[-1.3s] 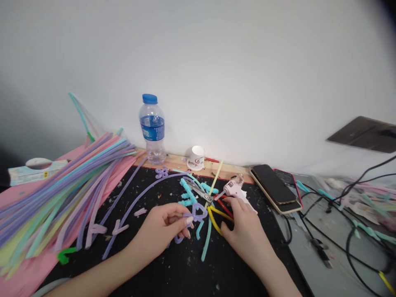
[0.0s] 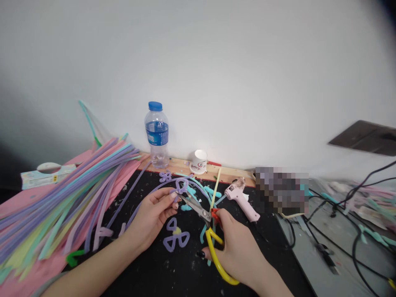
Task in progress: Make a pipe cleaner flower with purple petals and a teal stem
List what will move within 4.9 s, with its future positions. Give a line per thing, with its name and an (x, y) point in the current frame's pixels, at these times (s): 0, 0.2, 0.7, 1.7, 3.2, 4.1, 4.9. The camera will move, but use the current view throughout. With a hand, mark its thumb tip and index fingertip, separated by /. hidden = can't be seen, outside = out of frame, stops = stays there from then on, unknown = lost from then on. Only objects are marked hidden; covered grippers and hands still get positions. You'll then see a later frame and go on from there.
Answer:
scissors with red and yellow handles: (210, 223) (210, 225) (210, 229) (211, 233) (217, 208) (214, 209) (218, 222)
purple pipe cleaner petal loop: (179, 192) (183, 195) (186, 198) (187, 200) (198, 230) (190, 216) (181, 204)
left hand: (179, 194)/(177, 193) (182, 199)/(180, 196) (186, 203)/(183, 204) (187, 203)/(184, 206) (201, 232)/(200, 237) (194, 216)/(192, 219) (185, 201)/(181, 198)
right hand: (208, 250)/(215, 225) (207, 249)/(215, 231) (208, 245)/(219, 239) (211, 244)/(221, 248) (210, 236)/(200, 237) (225, 226)/(221, 207) (218, 233)/(220, 223)

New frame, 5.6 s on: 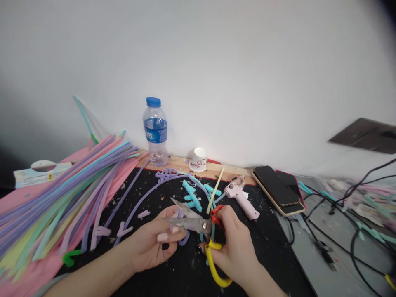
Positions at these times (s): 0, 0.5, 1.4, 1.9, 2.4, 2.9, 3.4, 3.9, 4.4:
scissors with red and yellow handles: (207, 229) (208, 230) (217, 223) (206, 234) (203, 238) (202, 240) (204, 241) (220, 202) (218, 202)
purple pipe cleaner petal loop: (178, 218) (176, 223) (176, 219) (177, 222) (176, 235) (174, 241) (175, 230) (197, 225) (199, 225)
left hand: (181, 227)/(180, 213) (185, 222)/(178, 220) (182, 214)/(178, 218) (183, 234)/(189, 213) (189, 232)/(171, 243) (185, 215)/(173, 244) (188, 215)/(179, 229) (203, 225)/(194, 223) (196, 230)/(196, 229)
right hand: (206, 240)/(215, 228) (205, 238)/(218, 233) (211, 237)/(216, 222) (206, 246)/(212, 232) (201, 249)/(210, 238) (199, 249)/(210, 241) (197, 246)/(208, 245) (224, 211)/(226, 202) (213, 233)/(209, 222)

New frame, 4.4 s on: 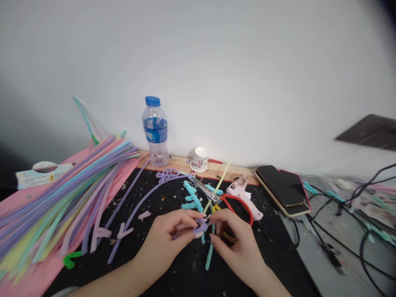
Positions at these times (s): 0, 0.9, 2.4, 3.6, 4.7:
purple pipe cleaner petal loop: (200, 227) (202, 228) (202, 235) (200, 235) (203, 237)
left hand: (197, 232)/(197, 231) (200, 227)/(207, 227) (197, 229)/(206, 233) (198, 226)/(198, 243) (196, 221)/(195, 234)
right hand: (215, 235)/(211, 224) (209, 230)/(209, 220) (209, 232)/(205, 239) (203, 232)/(206, 235) (206, 229)/(213, 234)

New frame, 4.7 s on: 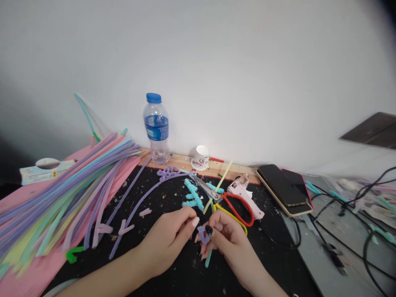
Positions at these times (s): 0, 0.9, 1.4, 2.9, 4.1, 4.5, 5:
purple pipe cleaner petal loop: (204, 234) (211, 225) (210, 224) (214, 216) (212, 216) (213, 221) (212, 222)
purple pipe cleaner flower with yellow center: hidden (177, 232) (177, 231) (197, 219) (194, 215) (196, 217) (200, 224)
left hand: (196, 219)/(195, 232) (172, 190)/(172, 190) (176, 230)/(173, 216) (192, 219)/(197, 220) (197, 215)/(195, 211) (199, 214)/(195, 212) (203, 226)/(202, 213)
right hand: (206, 227)/(213, 231) (214, 218)/(219, 225) (213, 221)/(218, 223) (219, 219)/(218, 217) (216, 222)/(216, 220) (215, 220)/(217, 219) (211, 222)/(212, 218)

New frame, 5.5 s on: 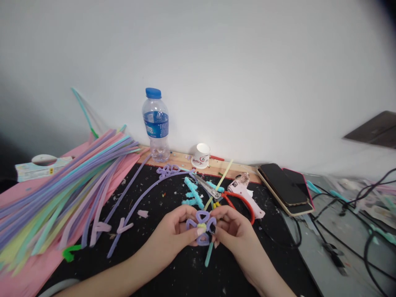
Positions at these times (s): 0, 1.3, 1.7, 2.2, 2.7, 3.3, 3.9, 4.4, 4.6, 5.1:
purple pipe cleaner petal loop: (211, 224) (211, 232) (209, 231) (208, 234) stops
purple pipe cleaner flower with yellow center: (201, 227) (200, 230) (199, 228) (187, 205) (193, 210) (192, 207) stops
pink hot glue gun: (244, 191) (244, 191) (244, 191) (244, 191) (243, 191) (273, 181) (241, 217) stops
left hand: (205, 229)/(202, 223) (206, 231)/(200, 226) (204, 227)/(198, 223) (191, 204)/(189, 198) (195, 212)/(194, 203) (191, 205)/(195, 194) stops
right hand: (210, 229)/(211, 219) (209, 222)/(213, 228) (210, 221)/(214, 226) (236, 208)/(228, 199) (246, 201)/(248, 189) (264, 192)/(263, 189) (234, 226)/(231, 226) (234, 227)/(228, 227) (235, 228)/(230, 230) (235, 228)/(228, 223)

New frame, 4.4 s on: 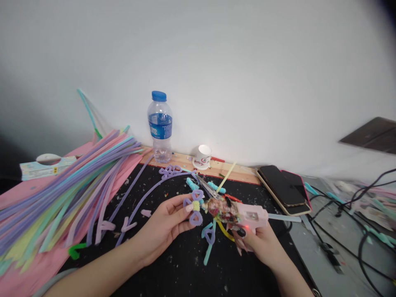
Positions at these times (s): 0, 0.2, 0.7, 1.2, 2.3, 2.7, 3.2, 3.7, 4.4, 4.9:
purple pipe cleaner petal loop: (210, 235) (210, 235) (210, 235) (210, 235) (210, 235) (210, 235) (210, 235) (214, 234) (221, 225) (216, 221)
pink hot glue gun: (243, 216) (243, 216) (242, 218) (245, 215) (245, 216) (262, 194) (245, 189) stops
right hand: (236, 226)/(229, 226) (237, 227)/(231, 230) (236, 227)/(229, 222) (238, 228)/(231, 225) (237, 228)/(228, 215) (250, 201)/(248, 200) (252, 198)/(253, 187) (213, 236)/(215, 236) (220, 225)/(222, 230) (219, 227)/(220, 230)

